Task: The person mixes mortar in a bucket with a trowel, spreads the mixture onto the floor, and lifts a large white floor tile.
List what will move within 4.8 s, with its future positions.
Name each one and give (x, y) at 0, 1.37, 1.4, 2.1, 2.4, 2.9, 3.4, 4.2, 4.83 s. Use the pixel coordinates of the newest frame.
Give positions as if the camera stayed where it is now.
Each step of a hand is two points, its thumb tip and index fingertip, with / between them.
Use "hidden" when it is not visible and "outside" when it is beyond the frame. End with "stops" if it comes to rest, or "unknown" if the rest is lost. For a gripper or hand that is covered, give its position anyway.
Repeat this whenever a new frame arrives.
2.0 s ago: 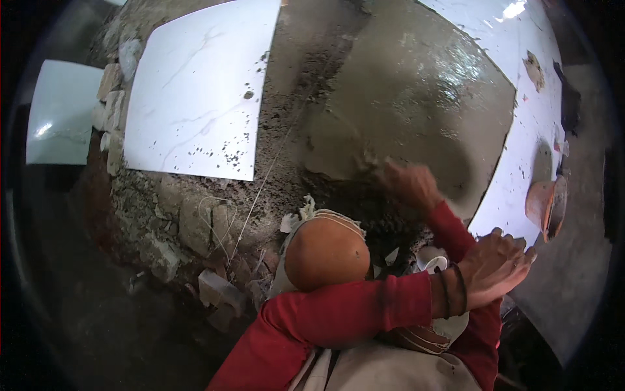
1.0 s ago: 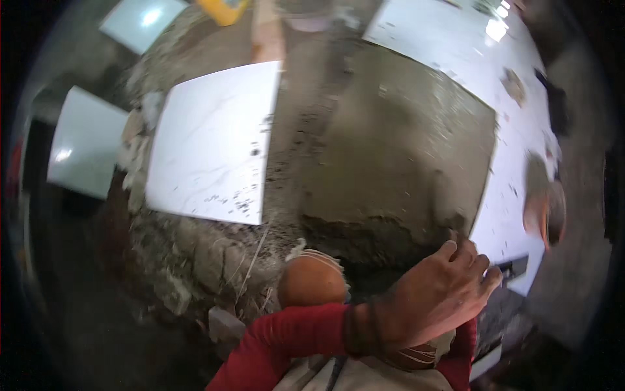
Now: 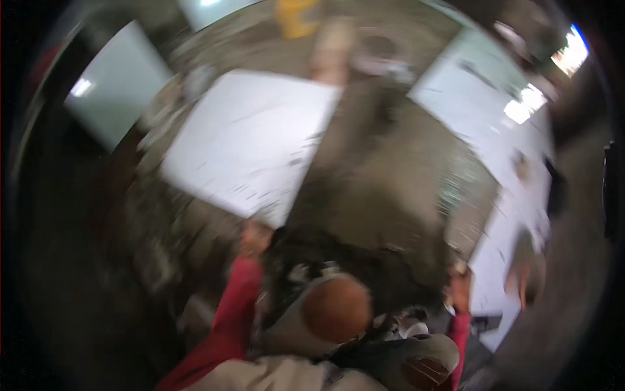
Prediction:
large white marble-pattern floor tile: (252, 137) (233, 142) (241, 142) (243, 142) (242, 143) (247, 136) (326, 123) (216, 124) (219, 81)
left hand: (268, 229)/(261, 221) (234, 210)/(244, 208) (237, 209)/(246, 207) (232, 215)/(245, 210) (225, 209)/(238, 201) (190, 183)/(196, 177) (237, 190)/(241, 181) (120, 242)/(125, 229) (120, 37)/(111, 42)
right hand: (452, 271)/(451, 270) (532, 256)/(532, 251) (528, 247)/(527, 242) (308, 135)/(304, 145) (288, 119)/(282, 123) (293, 99)/(296, 102) (406, 81)/(395, 81) (260, 12)/(265, 22) (267, 263)/(280, 271)

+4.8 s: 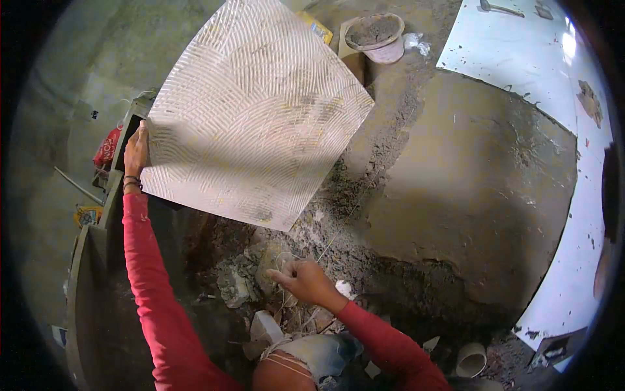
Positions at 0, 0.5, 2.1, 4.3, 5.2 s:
large white marble-pattern floor tile: (256, 117) (256, 122) hidden (241, 100) (259, 115)
right hand: (273, 270)/(295, 281) (291, 277)/(300, 277) unknown

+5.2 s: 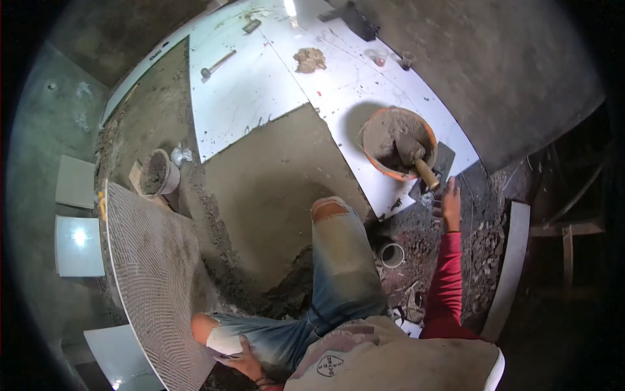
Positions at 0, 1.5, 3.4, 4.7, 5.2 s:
pointed trowel with wooden handle: (415, 158) (415, 158) (426, 186) (425, 216) (403, 217)
rectangular steel notched trowel: (436, 171) (298, 230) (354, 170) (409, 158) (382, 144)
left hand: (239, 340)/(210, 353) (297, 272)/(275, 247) (373, 180)/(377, 170) (406, 170)/(406, 166) (374, 157)/(388, 158)
right hand: (451, 179)/(443, 188) (322, 278)/(314, 273) (431, 193)/(423, 203) (427, 233)/(429, 232) (423, 226)/(416, 243)

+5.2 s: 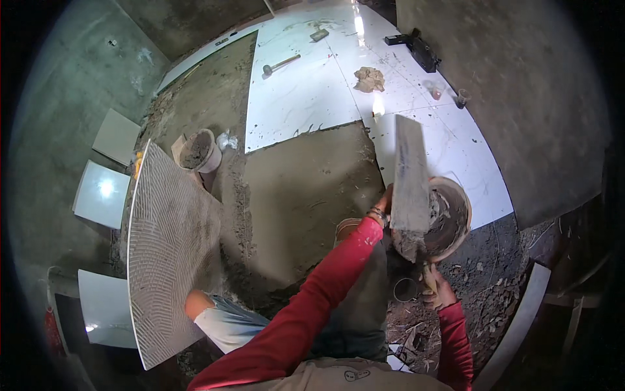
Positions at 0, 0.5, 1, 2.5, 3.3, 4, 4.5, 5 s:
pointed trowel with wooden handle: (415, 252) (445, 225) (469, 193) (456, 201) (443, 207) (447, 212) (448, 200) (455, 220)
rectangular steel notched trowel: (410, 176) (383, 178) (403, 179) (395, 175) (397, 179) (373, 177) (424, 194) (415, 177)
left hand: (398, 186)/(413, 189) (376, 188)/(384, 187) (383, 182)/(400, 179) (383, 167)/(399, 163) (372, 188)/(391, 185) (365, 188)/(378, 181) (434, 217)/(443, 184) (418, 197)/(422, 163)
right hand: (434, 265)/(422, 282) (455, 248)/(440, 260) (454, 245)/(451, 238) (465, 227)/(472, 226) (444, 220)/(450, 218) (471, 242)/(466, 243) (441, 234)/(458, 222) (457, 255)/(464, 242)

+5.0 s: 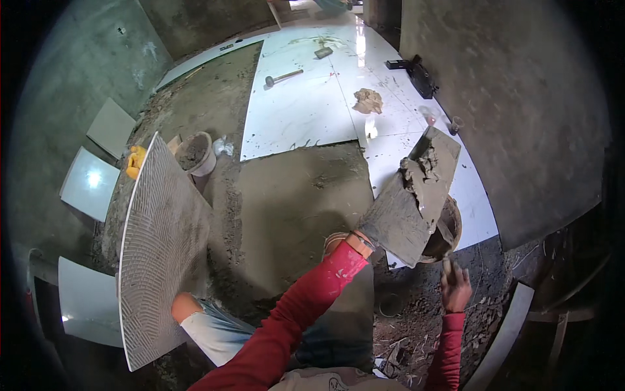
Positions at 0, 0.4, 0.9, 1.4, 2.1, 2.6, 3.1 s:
large white marble-pattern floor tile: (164, 244) (164, 244) (164, 244) (164, 244) (159, 243) (142, 253) (131, 256)
pointed trowel with wooden handle: (445, 240) (433, 238) stops
rectangular steel notched trowel: (412, 197) (408, 228) (351, 245) hidden hidden hidden hidden
left hand: (414, 216)/(419, 185) (396, 238)/(402, 222) (331, 251)/(345, 241) (323, 295)/(311, 283) (125, 308)/(116, 301) (87, 294)/(90, 288) (73, 288)/(77, 283)
right hand: (446, 273)/(453, 261) (438, 222)/(426, 216) (386, 240)/(370, 232) unknown

